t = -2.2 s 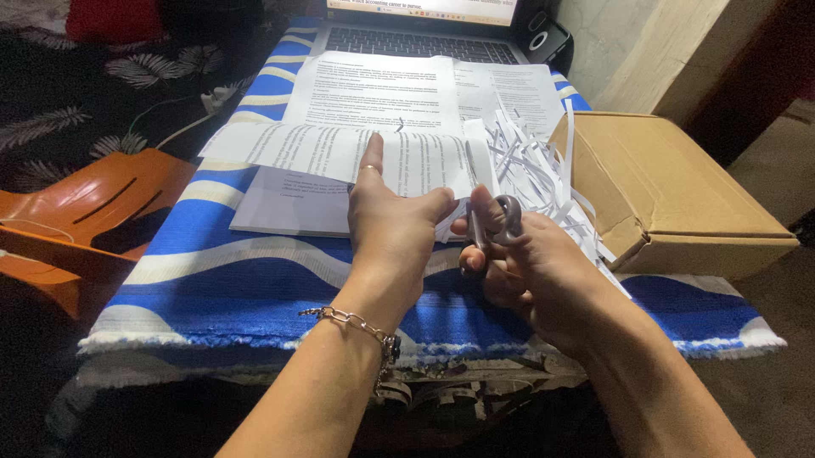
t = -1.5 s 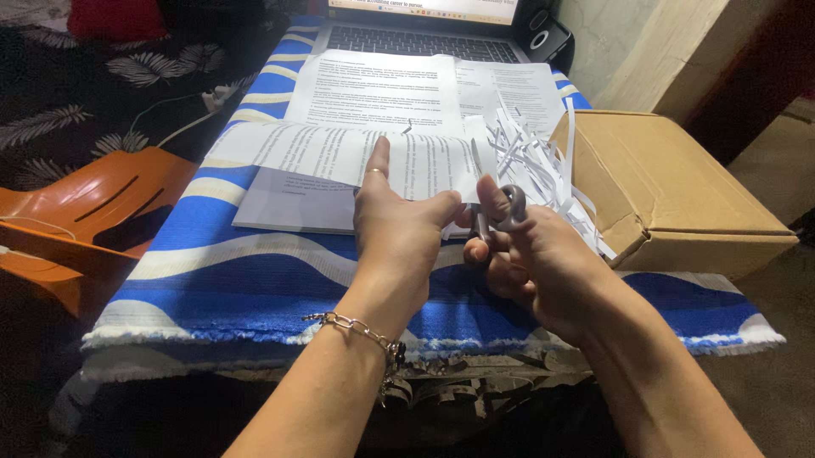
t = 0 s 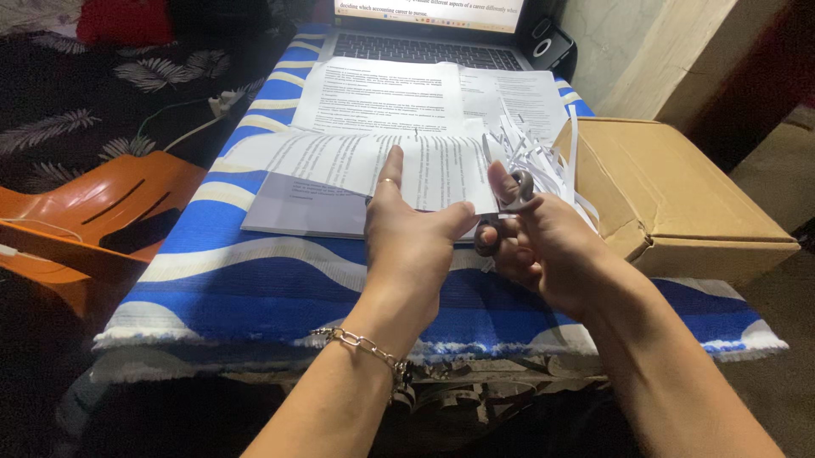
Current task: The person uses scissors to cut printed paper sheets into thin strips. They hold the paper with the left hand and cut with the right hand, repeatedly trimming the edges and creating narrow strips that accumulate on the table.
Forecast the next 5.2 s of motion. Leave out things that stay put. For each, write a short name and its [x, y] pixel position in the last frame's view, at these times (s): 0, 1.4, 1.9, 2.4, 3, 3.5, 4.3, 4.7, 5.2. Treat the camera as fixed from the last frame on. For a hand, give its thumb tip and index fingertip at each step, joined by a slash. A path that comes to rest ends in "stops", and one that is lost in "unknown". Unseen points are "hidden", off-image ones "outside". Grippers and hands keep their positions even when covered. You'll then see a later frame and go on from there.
gray-handled scissors: [497, 193] [505, 183] [507, 186] [514, 182] [512, 186] [508, 194] [492, 226] stops
printed paper sheet: [367, 164] [374, 168] [378, 165] [386, 166] [384, 168] [374, 162] [362, 140] stops
left hand: [472, 212]/[397, 153] [480, 222]/[404, 155] [479, 224]/[404, 158] [485, 231]/[410, 163] [485, 232]/[409, 160] [472, 212]/[400, 147] [462, 180]/[396, 122] stops
right hand: [503, 159]/[495, 203] [504, 153]/[508, 200] [504, 154]/[512, 200] [508, 149]/[519, 193] [506, 157]/[527, 205] [529, 156]/[506, 204] [505, 203]/[471, 254] [505, 201]/[475, 252] [500, 221]/[470, 244]

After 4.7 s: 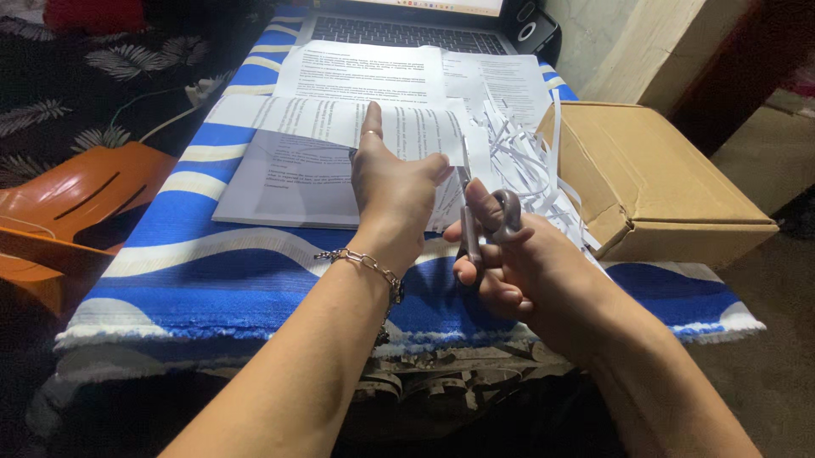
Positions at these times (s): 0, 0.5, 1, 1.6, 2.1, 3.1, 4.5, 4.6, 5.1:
gray-handled scissors: [474, 210] [471, 214] [475, 205] [480, 201] [479, 209] [482, 199] [483, 191] [483, 191] [490, 184]
printed paper sheet: [341, 125] [340, 124] [344, 130] [352, 136] [350, 139] [354, 145] [357, 153] stops
left hand: [444, 165]/[375, 104] [442, 162]/[374, 103] [447, 167]/[381, 108] [454, 177]/[385, 117] [453, 183]/[383, 124] [454, 192]/[384, 132] [459, 206]/[388, 146] [460, 207]/[388, 146] [467, 208]/[393, 146]
right hand: [488, 186]/[459, 239] [484, 206]/[455, 230] [486, 177]/[458, 230] [491, 171]/[458, 229] [486, 183]/[460, 227] [483, 173]/[461, 219] [488, 163]/[479, 206] [484, 164]/[478, 209] [488, 151]/[479, 196]

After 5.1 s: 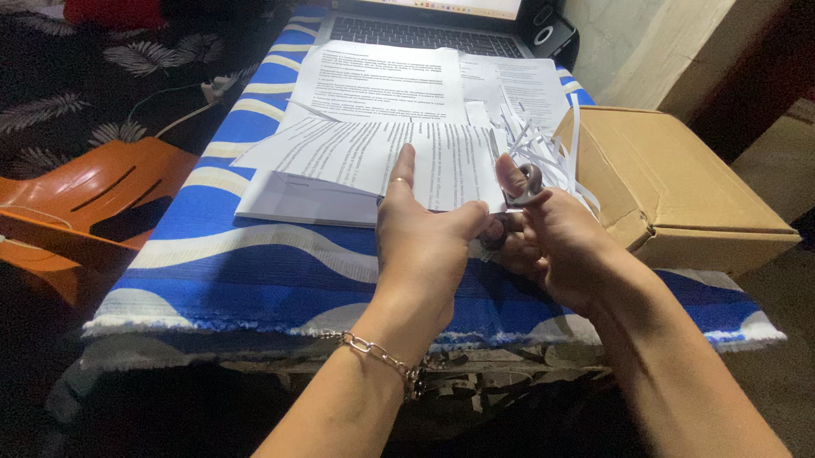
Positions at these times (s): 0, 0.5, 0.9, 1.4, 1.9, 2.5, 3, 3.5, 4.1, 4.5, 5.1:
gray-handled scissors: [507, 188] [520, 178] [520, 183] [527, 177] [530, 173] [500, 194] [491, 215] [489, 221] [492, 208] stops
printed paper sheet: [379, 156] [386, 160] [386, 157] [392, 154] [388, 152] [356, 133] [361, 129] [361, 129] [366, 133] [365, 135] [368, 143]
left hand: [483, 212]/[410, 148] [493, 217]/[414, 147] [489, 215]/[414, 149] [501, 221]/[421, 149] [503, 226]/[422, 150] [458, 164]/[396, 106] [455, 168]/[393, 116] [457, 166]/[391, 114] [467, 175]/[399, 122] [463, 173]/[397, 119] [468, 183]/[402, 126]
right hand: [506, 156]/[495, 200] [513, 148]/[517, 195] [513, 152]/[528, 202] [520, 148]/[519, 189] [521, 144]/[532, 189] [520, 175]/[481, 222] [501, 182]/[472, 246] [501, 201]/[471, 242] [507, 183]/[471, 231] [506, 196]/[474, 227] [505, 174]/[472, 221]

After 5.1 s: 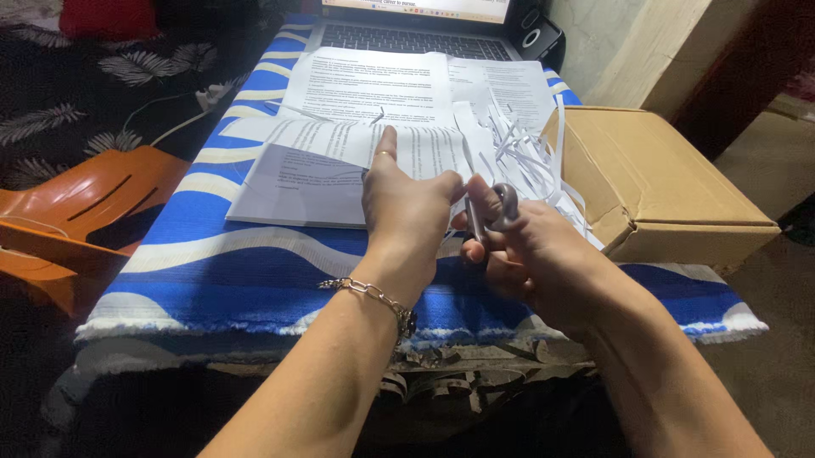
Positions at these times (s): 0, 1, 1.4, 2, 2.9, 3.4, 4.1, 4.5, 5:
gray-handled scissors: [480, 206] [490, 190] [487, 191] [493, 195] [508, 192] [507, 197] [519, 185] [519, 191] [525, 179]
printed paper sheet: [355, 145] [367, 153] [365, 151] [367, 159] [381, 165] [390, 167] [392, 144] [390, 141] [396, 151]
left hand: [455, 183]/[389, 128] [470, 197]/[400, 140] [466, 196]/[399, 139] [458, 204]/[396, 153] [318, 171]/[326, 144] [335, 171]/[335, 141] [322, 171]/[320, 131] [325, 175]/[323, 135] [325, 181]/[322, 138]
right hand: [489, 173]/[460, 220] [492, 156]/[480, 212] [488, 165]/[474, 210] [492, 167]/[487, 211] [514, 164]/[519, 206] [511, 168]/[507, 202] [526, 152]/[497, 213] [520, 156]/[516, 203] [536, 142]/[528, 196]

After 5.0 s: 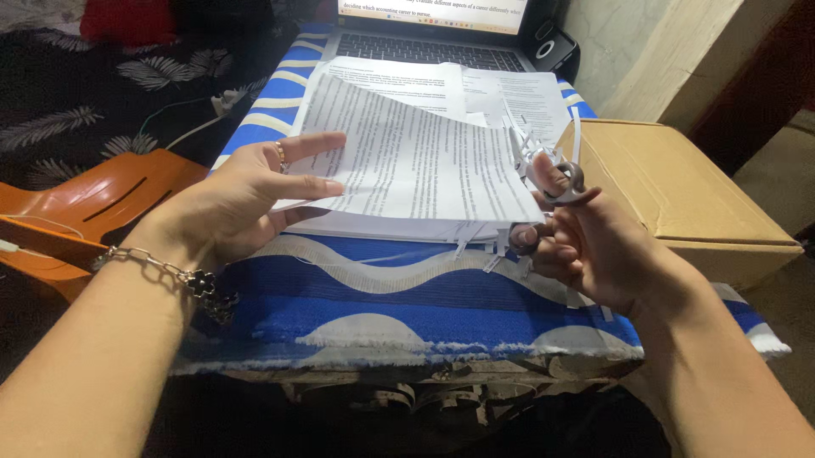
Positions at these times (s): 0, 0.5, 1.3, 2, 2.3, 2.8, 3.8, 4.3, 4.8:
gray-handled scissors: [537, 188] [538, 195] [532, 188] [525, 192] [517, 207] [513, 207] [515, 212] [515, 221] [515, 204]
printed paper sheet: [409, 159] [408, 159] [405, 161] [384, 132] [372, 108] [376, 108] [381, 112] [382, 109] [388, 110]
left hand: [339, 189]/[337, 146] [339, 188]/[339, 146] [332, 188]/[336, 149] [327, 172]/[322, 125] [326, 142]/[318, 88] [331, 144]/[323, 90] [329, 148]/[319, 94] [330, 148]/[321, 97] [331, 150]/[327, 99]
right hand: [549, 152]/[541, 205] [542, 160]/[536, 204] [534, 165]/[537, 205] [551, 155]/[516, 213] [547, 183]/[515, 243] [539, 185]/[511, 246] [537, 194]/[495, 248] [530, 194]/[505, 246] [536, 177]/[498, 238]

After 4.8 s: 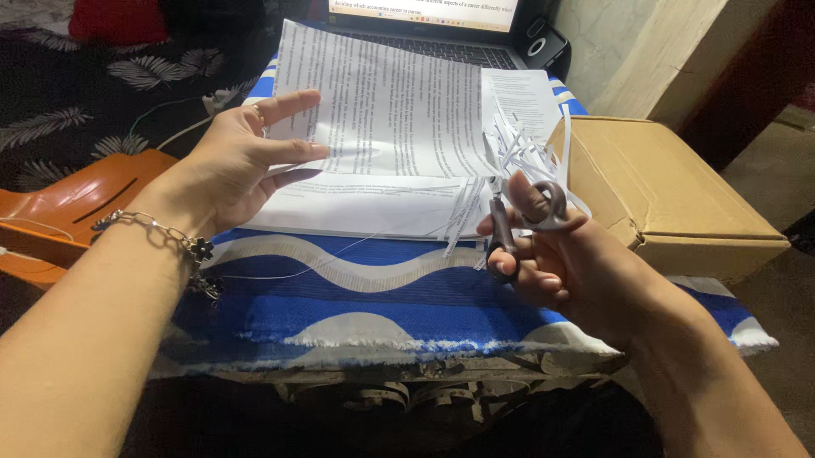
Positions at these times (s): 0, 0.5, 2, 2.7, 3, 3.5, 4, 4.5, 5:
gray-handled scissors: [507, 204] [508, 204] [522, 195] [531, 189] [529, 194] [537, 183] [535, 189] [512, 198] [511, 212]
printed paper sheet: [379, 109] [387, 117] [402, 137] [408, 147] [406, 148] [413, 152] [410, 156] [368, 110] [368, 103]
left hand: [323, 150]/[318, 98] [326, 155]/[324, 104] [331, 171]/[335, 121] [335, 177]/[338, 127] [336, 180]/[339, 130] [339, 183]/[344, 131] [340, 183]/[345, 135] [318, 147]/[311, 95] [321, 144]/[313, 87]
right hand: [528, 176]/[491, 238] [527, 174]/[491, 229] [546, 152]/[494, 209] [547, 143]/[521, 193] [538, 155]/[525, 199] [544, 140]/[535, 203] [531, 158]/[545, 205] [551, 175]/[503, 236] [556, 190]/[501, 255]

